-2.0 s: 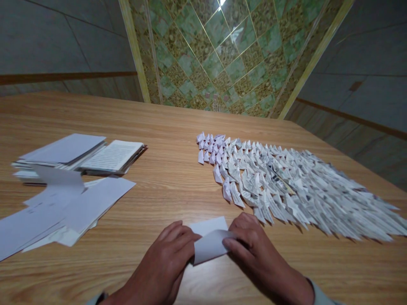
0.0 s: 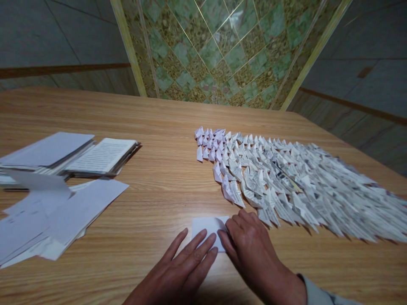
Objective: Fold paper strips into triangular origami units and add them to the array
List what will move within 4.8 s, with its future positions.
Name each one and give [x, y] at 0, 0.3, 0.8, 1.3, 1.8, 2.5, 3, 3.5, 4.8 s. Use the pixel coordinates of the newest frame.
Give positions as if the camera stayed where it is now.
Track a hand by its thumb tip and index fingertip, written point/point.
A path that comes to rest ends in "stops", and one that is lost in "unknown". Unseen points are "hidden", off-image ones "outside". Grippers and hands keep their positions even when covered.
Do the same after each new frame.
pale lavender paper sheet: [210, 232] [210, 232] [211, 228] [212, 233] [213, 227] [215, 244] [215, 252] [214, 249] [215, 235]
left hand: [197, 283]/[214, 254] [196, 288]/[214, 254] [192, 295]/[220, 253] [182, 267]/[197, 255] [205, 244]/[209, 251] [202, 250]/[205, 253] [196, 239]/[202, 244] [207, 267]/[205, 274] [204, 285]/[215, 251]
right hand: [224, 228]/[227, 238] [226, 227]/[226, 230] [219, 272]/[215, 252] [225, 252]/[224, 257] [219, 242]/[221, 253] [231, 245]/[229, 253] [229, 253]/[226, 255] [223, 259]/[226, 267] [225, 235]/[230, 246]

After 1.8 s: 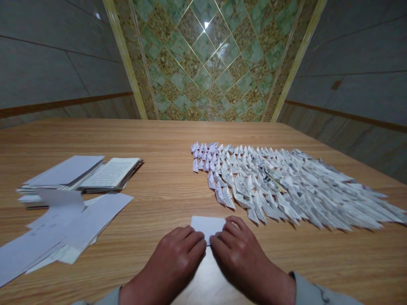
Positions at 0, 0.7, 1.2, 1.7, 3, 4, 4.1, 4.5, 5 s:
pale lavender paper sheet: [207, 228] [206, 237] [206, 243] [208, 247] [210, 237] [211, 236] [211, 236] [210, 231] [209, 231]
left hand: [200, 243]/[205, 250] [196, 242]/[199, 246] [191, 235]/[196, 238] [202, 261]/[201, 268] [202, 285]/[210, 251] [195, 288]/[210, 246] [195, 287]/[211, 246] [201, 287]/[210, 245] [189, 270]/[193, 241]
right hand: [213, 240]/[215, 251] [219, 236]/[219, 245] [218, 243]/[215, 243] [217, 255]/[219, 262] [219, 236]/[224, 244] [220, 235]/[221, 241] [220, 235]/[221, 240] [215, 246]/[209, 249] [214, 246]/[214, 255]

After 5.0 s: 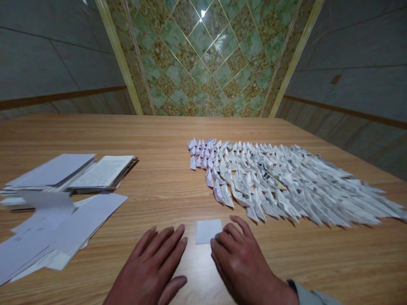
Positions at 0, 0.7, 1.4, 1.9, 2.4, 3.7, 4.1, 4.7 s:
pale lavender paper sheet: [208, 231] [201, 235] [205, 228] [198, 233] [200, 231] [202, 239] stops
left hand: [187, 272]/[191, 241] [180, 269]/[190, 244] [196, 253]/[208, 249] [189, 261]/[198, 254] [185, 260]/[195, 239] [189, 255]/[194, 258] [192, 256]/[196, 259] [186, 260]/[196, 259]
right hand: [212, 246]/[213, 255] [212, 247]/[210, 255] [212, 246]/[206, 248] [211, 247]/[205, 246] [210, 245]/[204, 246] [209, 250]/[205, 248] [207, 253]/[207, 250] [207, 258]/[207, 250]

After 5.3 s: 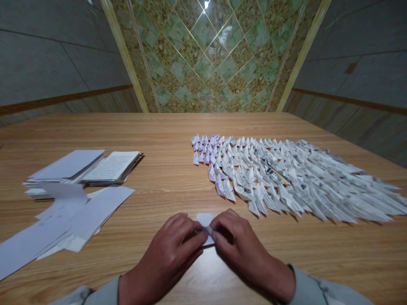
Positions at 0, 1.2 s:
left hand: [202, 242]/[207, 239] [200, 235]/[193, 239]

